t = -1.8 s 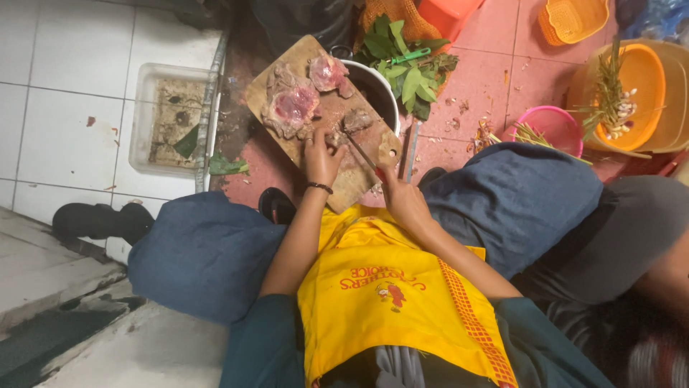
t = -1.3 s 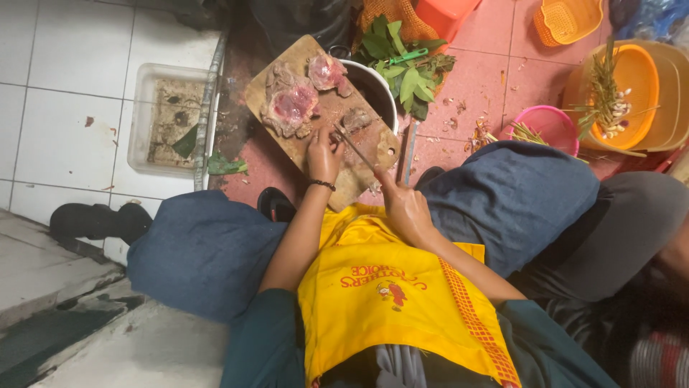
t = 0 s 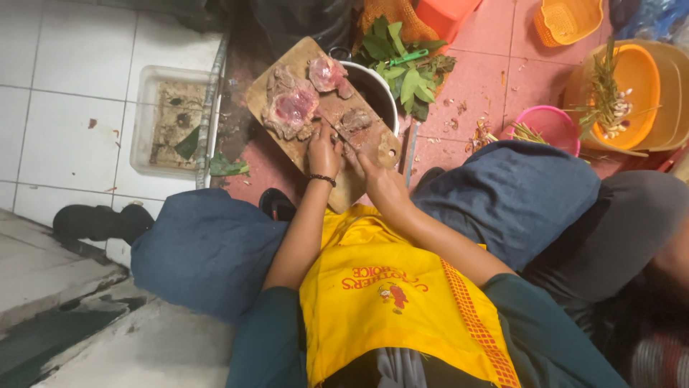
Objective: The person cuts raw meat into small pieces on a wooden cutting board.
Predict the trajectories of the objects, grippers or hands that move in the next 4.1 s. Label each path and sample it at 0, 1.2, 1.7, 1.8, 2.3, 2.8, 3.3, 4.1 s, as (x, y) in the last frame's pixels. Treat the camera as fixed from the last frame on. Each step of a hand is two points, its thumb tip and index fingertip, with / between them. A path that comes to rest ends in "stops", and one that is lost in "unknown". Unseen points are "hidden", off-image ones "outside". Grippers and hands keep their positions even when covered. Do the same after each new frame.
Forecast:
red-handled knife: (347, 141) (354, 149) (363, 160) (354, 150) (364, 157) (370, 163) (367, 159) (361, 151)
right hand: (376, 178)/(361, 151) (371, 165)/(371, 163) (380, 178)/(384, 178) (374, 169)/(373, 160) (382, 174)/(384, 159) (385, 180)/(389, 178) (384, 175)/(384, 170) (378, 167)/(380, 164)

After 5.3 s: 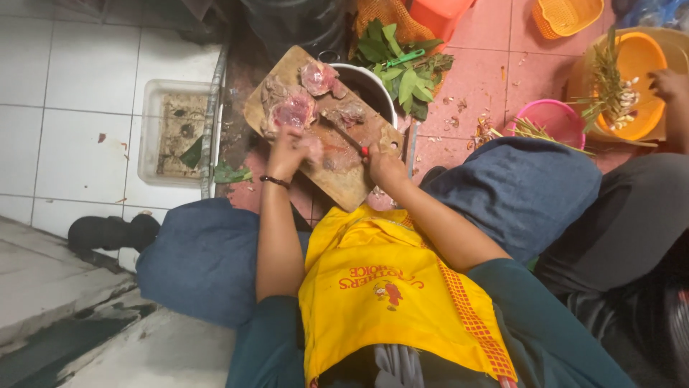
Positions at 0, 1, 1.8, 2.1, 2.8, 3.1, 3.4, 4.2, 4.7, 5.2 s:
red-handled knife: (354, 144) (359, 169) (359, 170) (355, 165) (350, 159) (347, 155) (356, 167) (357, 155) (362, 154) (361, 168)
left hand: (308, 149)/(301, 135) (334, 155)/(323, 149) (337, 154)/(328, 145) (337, 153)/(332, 148) (335, 147)/(328, 145) (335, 150)/(331, 146) (335, 151)/(331, 150) (338, 156)/(334, 152) (345, 164)/(350, 158) (341, 153)/(330, 142)
right hand: (365, 157)/(374, 150) (383, 194)/(371, 169) (385, 195)/(368, 171) (374, 198)/(363, 162) (379, 185)/(359, 156) (369, 190)/(357, 157) (377, 202)/(364, 168) (384, 182)/(364, 155) (389, 182)/(371, 152) (387, 198)/(369, 167)

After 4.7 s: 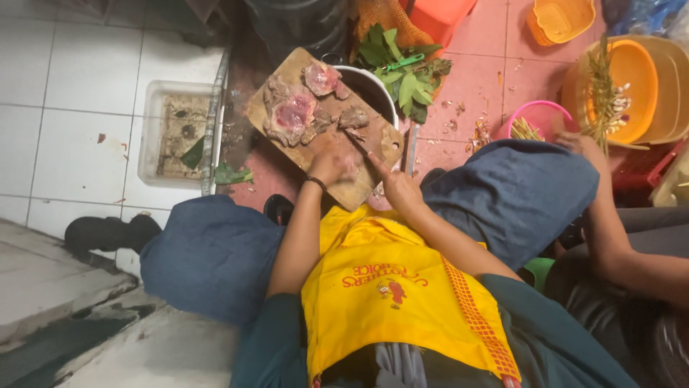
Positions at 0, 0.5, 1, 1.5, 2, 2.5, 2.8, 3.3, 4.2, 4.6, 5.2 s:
red-handled knife: (366, 153) (365, 167) (360, 165) (363, 164) (362, 164) (362, 166) (351, 151) (359, 156) (355, 166) (347, 155) (345, 154)
small piece of raw meat: (347, 163) (338, 149) (337, 150) (340, 149) (339, 150) (339, 151) stops
left hand: (348, 164)/(353, 157) (345, 153)/(334, 142) (342, 151)/(337, 146) (342, 150)/(338, 146) (342, 149)/(337, 147) (342, 150)/(337, 147) (346, 154)/(337, 149) (333, 151)/(329, 145) stops
right hand: (393, 181)/(374, 151) (390, 197)/(373, 166) (376, 197)/(366, 163) (387, 196)/(371, 163) (385, 199)/(372, 166) (375, 207)/(370, 167) (376, 177)/(356, 153) (388, 188)/(368, 157) (377, 188)/(358, 158) (370, 182)/(355, 154) (373, 181)/(352, 158)

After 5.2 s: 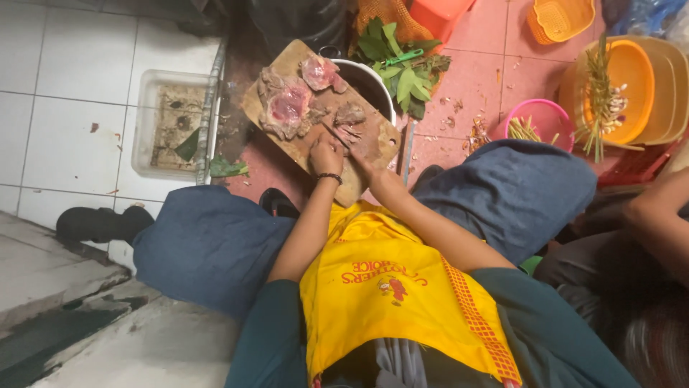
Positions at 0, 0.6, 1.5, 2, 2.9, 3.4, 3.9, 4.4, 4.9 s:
red-handled knife: (347, 147) (365, 169) (344, 145) (347, 148) (391, 155) (375, 157) stops
small piece of raw meat: (337, 148) (337, 148) (335, 146) (337, 147) (347, 136) (330, 146) (341, 144) stops
left hand: (337, 142)/(331, 141) (338, 145)/(331, 144) (339, 144)/(333, 143) (342, 144)/(335, 144) (358, 142)/(334, 132) (333, 158)/(315, 128) (344, 150)/(336, 135) (348, 152)/(336, 135) (347, 148)/(332, 130)
right hand: (375, 175)/(354, 151) (386, 197)/(369, 164) (368, 174)/(353, 145) (375, 177)/(356, 150) (404, 182)/(405, 150) (388, 173)/(396, 171) (386, 176)/(395, 175) stops

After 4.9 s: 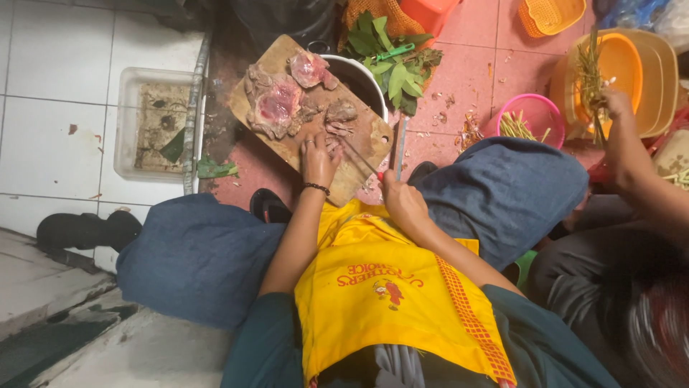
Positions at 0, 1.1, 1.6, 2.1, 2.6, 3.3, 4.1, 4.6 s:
red-handled knife: (369, 165) (358, 159) (353, 155) (351, 153) (353, 154) (353, 156) (352, 155) (359, 160)
small piece of raw meat: (333, 145) (333, 144) (334, 145) (335, 147) (335, 146) (335, 145) (340, 162) (328, 148)
left hand: (339, 150)/(324, 132) (336, 144)/(331, 136) (338, 145)/(334, 141) (338, 146)/(335, 144) (337, 146)/(332, 143) (337, 146)/(333, 140) (342, 159)/(340, 155) (328, 148)/(325, 141)
right hand: (382, 184)/(391, 183) (374, 176)/(376, 176) (366, 172)/(369, 168) (368, 173)/(370, 169) (373, 171)/(374, 169) (371, 174)/(372, 171) (371, 175)/(372, 169) (374, 178)/(379, 175)

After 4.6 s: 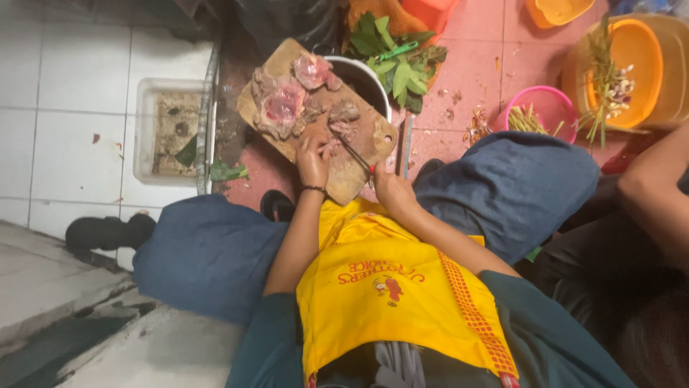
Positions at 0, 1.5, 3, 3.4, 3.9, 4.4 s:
left hand: (329, 148)/(326, 141) (330, 135)/(331, 132) (331, 163)/(313, 139) (325, 153)/(320, 147) (333, 155)/(327, 145) (330, 147)/(326, 145)

